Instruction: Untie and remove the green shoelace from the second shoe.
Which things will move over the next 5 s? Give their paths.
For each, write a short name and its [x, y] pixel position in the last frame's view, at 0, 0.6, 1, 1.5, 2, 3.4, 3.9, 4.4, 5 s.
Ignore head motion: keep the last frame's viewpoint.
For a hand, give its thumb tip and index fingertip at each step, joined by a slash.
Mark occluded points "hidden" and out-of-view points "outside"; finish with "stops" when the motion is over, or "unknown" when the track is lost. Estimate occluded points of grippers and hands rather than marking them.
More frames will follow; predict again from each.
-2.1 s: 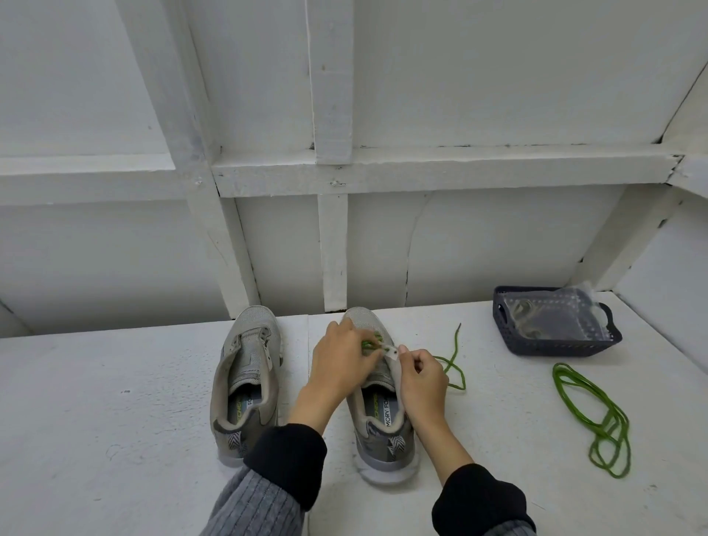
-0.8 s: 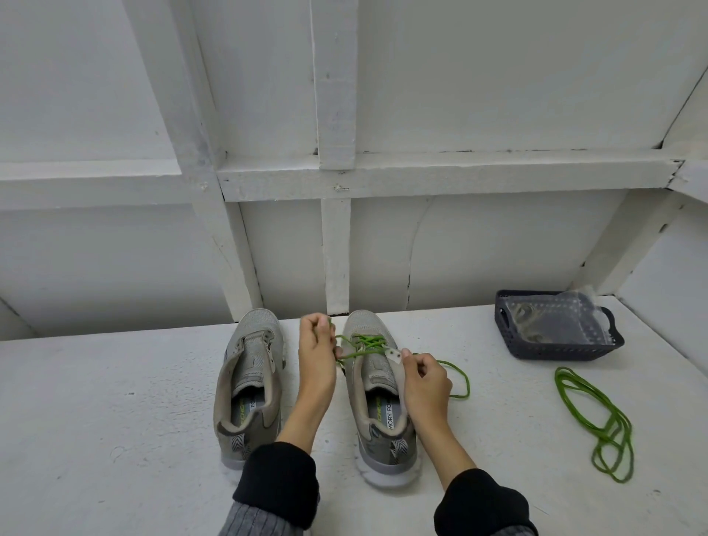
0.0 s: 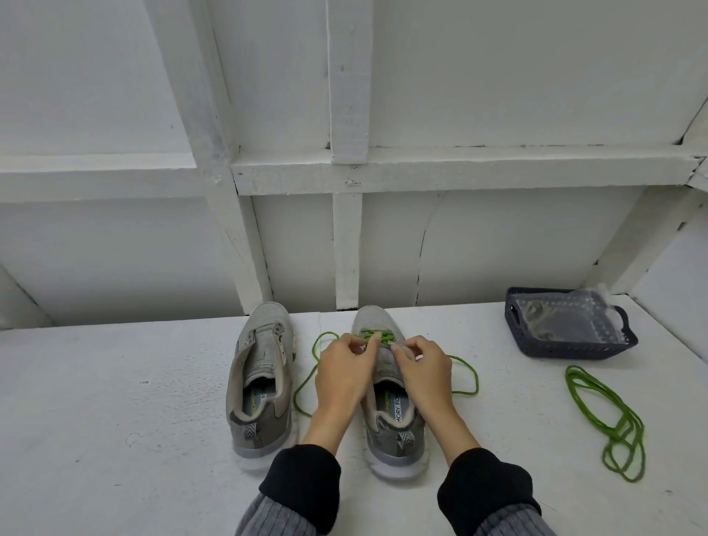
green shoelace: [379, 337] [388, 340] [376, 340] [390, 339] [384, 340] [393, 342] [389, 339] [389, 341] [416, 348]
left hand: [377, 331]/[369, 345] [368, 350]/[367, 374] [365, 354]/[351, 380] [364, 354]/[364, 371] [365, 353]/[368, 370] [366, 353]/[372, 365] [366, 353]/[373, 361] [366, 353]/[371, 353] [366, 353]/[374, 355]
right hand: [394, 343]/[398, 351] [415, 346]/[417, 354] [383, 342]/[377, 336] [416, 334]/[414, 325] [386, 331]/[383, 338] [417, 302]/[413, 314] [400, 321]/[399, 334] [390, 342]/[394, 339] [461, 331]/[460, 341]

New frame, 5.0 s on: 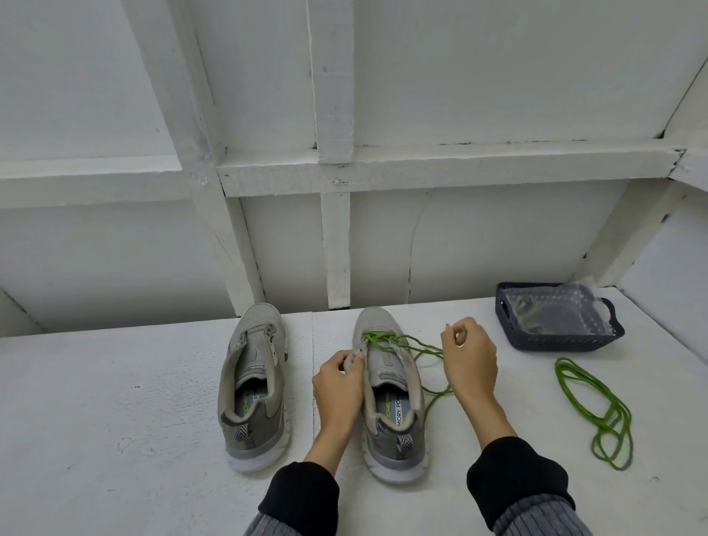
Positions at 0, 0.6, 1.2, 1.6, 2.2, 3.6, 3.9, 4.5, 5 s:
green shoelace: [407, 345] [405, 338] [408, 338] [407, 338] [403, 339] [387, 337] [389, 337] [381, 340] [366, 342]
left hand: [358, 351]/[365, 353] [380, 340]/[387, 327] [371, 317]/[372, 310] [379, 323]/[383, 331] [385, 336]/[384, 338] [338, 340]/[343, 342] [366, 330]/[365, 332] [351, 350]/[356, 359] [349, 355]/[355, 362]
right hand: [451, 327]/[450, 336] [411, 344]/[410, 360] [420, 346]/[413, 362] [422, 346]/[413, 364] [420, 346]/[411, 360] [418, 346]/[412, 362] [413, 346]/[410, 361] [417, 354]/[417, 365] [374, 343]/[363, 337]

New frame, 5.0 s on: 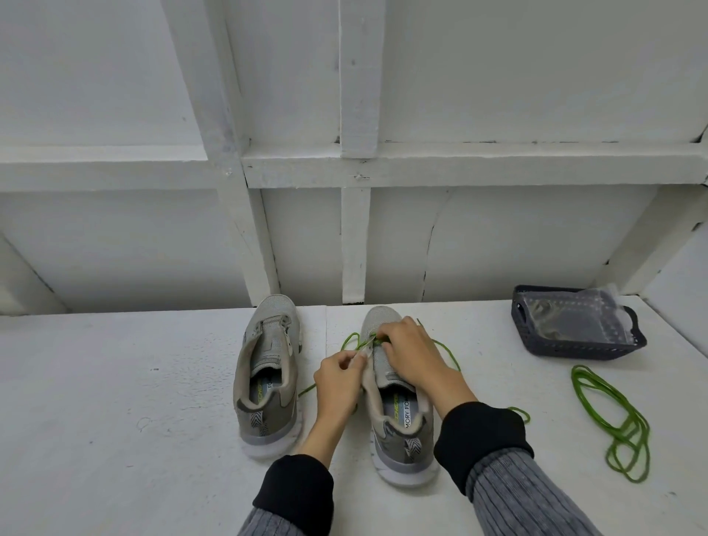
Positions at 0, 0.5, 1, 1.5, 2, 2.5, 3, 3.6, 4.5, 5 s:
green shoelace: [379, 338] [391, 334] [384, 334] [387, 332] [387, 327] [391, 332] [397, 337] [394, 335] [417, 344] [437, 357]
left hand: [363, 350]/[369, 358] [363, 351]/[371, 358] [364, 351]/[371, 358] [363, 351]/[370, 359] [364, 350]/[371, 359] [362, 350]/[369, 356] [364, 350]/[370, 356] [364, 352]/[369, 356] [367, 350]/[371, 358] [375, 343]/[376, 347]
right hand: [388, 340]/[377, 333] [418, 321]/[413, 313] [389, 329]/[386, 333] [392, 322]/[389, 326] [374, 331]/[387, 343] [384, 328]/[387, 327] [409, 312]/[408, 323] [397, 328]/[396, 337] [418, 339]/[429, 359] [442, 343]/[438, 341]

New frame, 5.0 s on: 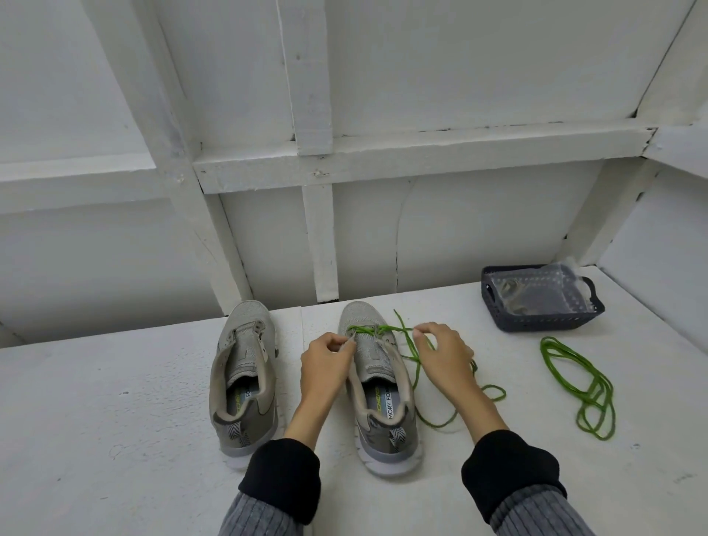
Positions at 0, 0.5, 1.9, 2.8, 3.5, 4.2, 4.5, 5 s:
green shoelace: [413, 346] [415, 331] [390, 330] [387, 328] [382, 329] [371, 328] stops
left hand: [351, 339]/[352, 343] [357, 335]/[371, 323] [365, 335]/[370, 336] [371, 327]/[368, 335] [372, 327]/[366, 336] [325, 313]/[334, 319] [332, 321]/[336, 323] [342, 320]/[345, 325]
right hand: [417, 331]/[413, 329] [408, 342]/[409, 360] [406, 338]/[399, 356] [406, 339]/[398, 355] [407, 339]/[398, 354] [407, 339]/[396, 349] [407, 339]/[397, 351] [408, 340]/[397, 345]

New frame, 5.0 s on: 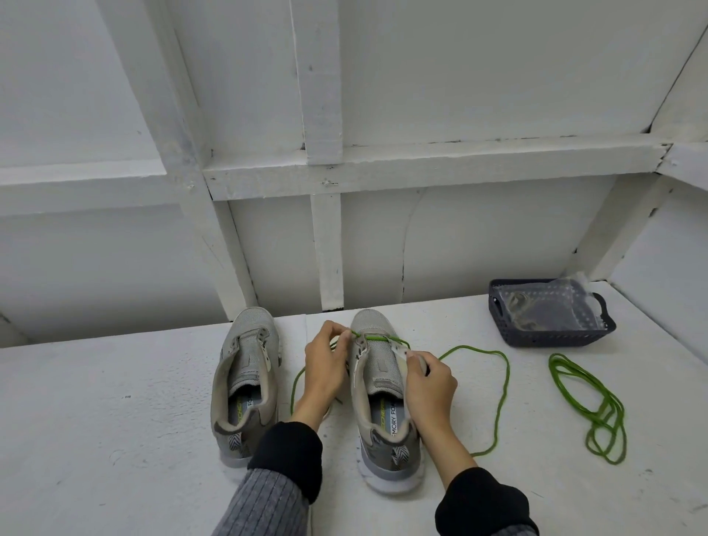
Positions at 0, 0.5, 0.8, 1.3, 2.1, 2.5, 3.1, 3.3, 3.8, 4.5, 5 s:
grey sneaker: [384, 400] [384, 400] [384, 400] [384, 400] [384, 399] [381, 401] [381, 400] [381, 401] [383, 400] [432, 367] [433, 368]
green shoelace: [373, 337] [370, 337] [364, 336] [362, 338] [331, 374] [333, 377] [337, 383] [336, 386] [294, 378] [327, 386] [320, 392]
left hand: [347, 330]/[350, 336] [334, 319]/[339, 320] [348, 328]/[351, 335] [356, 336]/[356, 338] [331, 320]/[333, 329] [329, 322]/[328, 332] [335, 335]/[336, 324] [352, 335]/[354, 337] [350, 339]/[354, 332] [323, 320]/[331, 322] [320, 329]/[324, 334]
right hand: [413, 353]/[402, 358] [417, 354]/[404, 365] [414, 353]/[403, 361] [414, 353]/[403, 363] [414, 353]/[404, 367] [412, 353]/[403, 369] [410, 353]/[400, 365] [410, 352]/[400, 363] [412, 352]/[400, 356] [440, 326]/[436, 329] [353, 400]/[362, 410]

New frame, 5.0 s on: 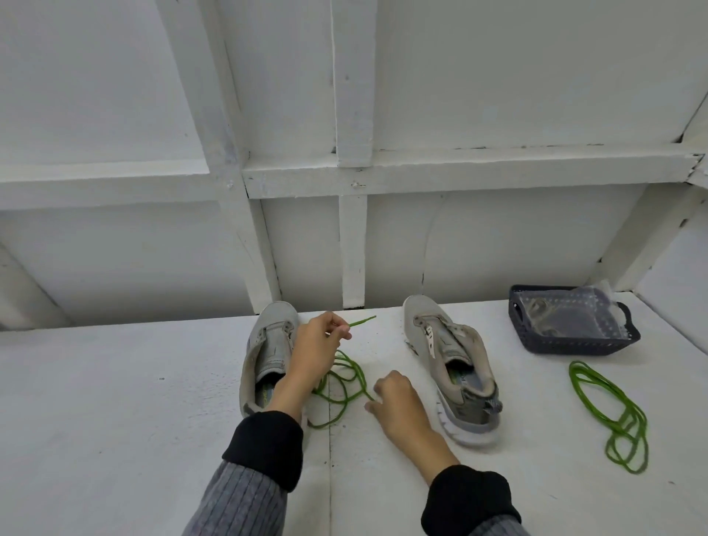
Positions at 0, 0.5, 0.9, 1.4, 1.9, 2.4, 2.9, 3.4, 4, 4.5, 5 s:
green shoelace: [341, 384] [362, 374] [370, 365] [398, 333] [428, 327] [471, 349] [631, 349] [661, 405] [634, 399] [628, 398] [595, 398]
left hand: [343, 323]/[347, 328] [390, 327]/[387, 336] [384, 311]/[389, 331] [401, 294]/[398, 317] [367, 261]/[375, 272] [451, 310]/[466, 305] [600, 349]/[598, 365] [615, 360]/[637, 372] [623, 361]/[635, 370] [633, 368]/[651, 390] [580, 380]/[582, 377]
right hand: [372, 394]/[380, 404] [414, 325]/[406, 307] [501, 318]/[494, 314] [491, 303]/[480, 328] [451, 315]/[444, 343] [539, 283]/[540, 315] outside/[680, 329] outside/[705, 431] [679, 394]/[678, 389] [681, 400]/[684, 393] [642, 414]/[638, 401]

